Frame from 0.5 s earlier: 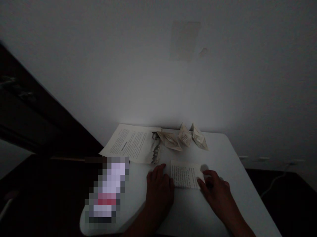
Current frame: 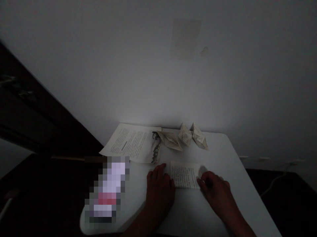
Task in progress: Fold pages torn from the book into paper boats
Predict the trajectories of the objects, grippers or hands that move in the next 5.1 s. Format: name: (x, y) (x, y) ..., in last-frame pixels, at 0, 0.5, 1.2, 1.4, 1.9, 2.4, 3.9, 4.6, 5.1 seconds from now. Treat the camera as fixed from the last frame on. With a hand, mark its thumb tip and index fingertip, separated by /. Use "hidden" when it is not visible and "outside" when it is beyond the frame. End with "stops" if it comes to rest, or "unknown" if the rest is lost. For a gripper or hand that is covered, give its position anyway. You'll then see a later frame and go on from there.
printed book page: (187, 176) (187, 176) (187, 177) (186, 176) (183, 174) (182, 172) (183, 181) (180, 180) (179, 182)
left hand: (169, 180)/(170, 181) (169, 181)/(174, 174) (172, 191)/(178, 176) (172, 190)/(178, 176) (169, 182)/(177, 176) (178, 158)/(177, 158) (178, 161)/(179, 163) (176, 160)/(175, 167) (175, 160)/(170, 168)
right hand: (200, 179)/(203, 184) (199, 179)/(201, 183) (199, 189)/(196, 179) (197, 185)/(193, 178) (194, 181)/(189, 178) (186, 177)/(181, 172) (189, 163)/(186, 161) (190, 163)/(186, 161) (190, 163)/(188, 166)

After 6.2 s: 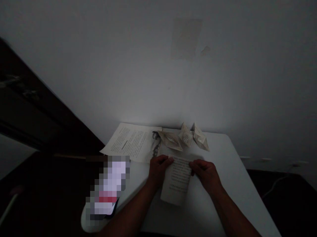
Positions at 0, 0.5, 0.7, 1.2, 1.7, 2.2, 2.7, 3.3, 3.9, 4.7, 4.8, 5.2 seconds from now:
right hand: (190, 163)/(192, 173) (189, 164)/(192, 172) (189, 164)/(191, 173) (189, 165)/(189, 172) (189, 165)/(192, 175) (188, 167)/(190, 176) (187, 168)/(189, 177) (187, 169)/(188, 177) (186, 171)/(187, 178) stops

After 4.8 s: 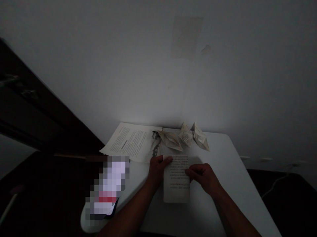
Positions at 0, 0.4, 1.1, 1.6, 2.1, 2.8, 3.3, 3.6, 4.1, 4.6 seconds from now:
printed book page: (176, 179) (176, 178) (176, 177) (176, 177) (176, 177) (176, 176) (176, 174) stops
right hand: (186, 171)/(187, 178) (185, 173)/(188, 180) (185, 174)/(188, 181) (184, 175)/(189, 183) (184, 176)/(190, 185) (184, 176)/(189, 185) (184, 175)/(189, 185) (184, 176)/(189, 185) (184, 177)/(193, 188) (185, 176)/(195, 187)

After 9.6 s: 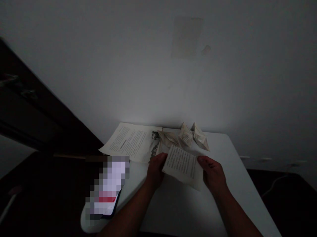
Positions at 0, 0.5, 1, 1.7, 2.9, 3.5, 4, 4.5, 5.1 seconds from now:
printed book page: (183, 167) (186, 173) (189, 175) (190, 172) (183, 161) (184, 167) (183, 168) (182, 167) (182, 162)
left hand: (170, 157)/(171, 162) (169, 159)/(172, 154) (170, 165)/(173, 159) (174, 161)/(172, 163) (172, 159)/(171, 163) (166, 161)/(166, 161) (167, 175)/(171, 171) (166, 174)/(170, 167) (166, 174)/(170, 168)
right hand: (198, 159)/(193, 158) (195, 161)/(191, 160) (196, 160)/(193, 160) (208, 155)/(202, 158) (181, 186)/(178, 184) (183, 189)/(180, 188) (182, 188)/(179, 187) (184, 184)/(182, 186) (188, 179)/(186, 179)

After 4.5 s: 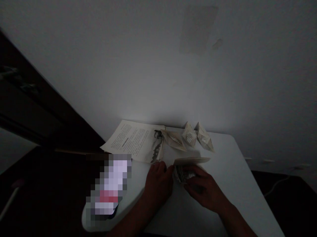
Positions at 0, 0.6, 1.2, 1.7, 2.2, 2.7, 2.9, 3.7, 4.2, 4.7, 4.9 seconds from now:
left hand: (169, 174)/(173, 167) (169, 174)/(173, 168) (171, 174)/(174, 168) (171, 174)/(174, 169) (180, 189)/(187, 175) (181, 189)/(185, 172) (180, 188)/(181, 170) (181, 187)/(181, 169) (180, 185)/(178, 169) stops
right hand: (188, 186)/(186, 188) (192, 180)/(190, 180) (191, 175)/(189, 175) (192, 169)/(192, 174) (192, 167)/(193, 174) stops

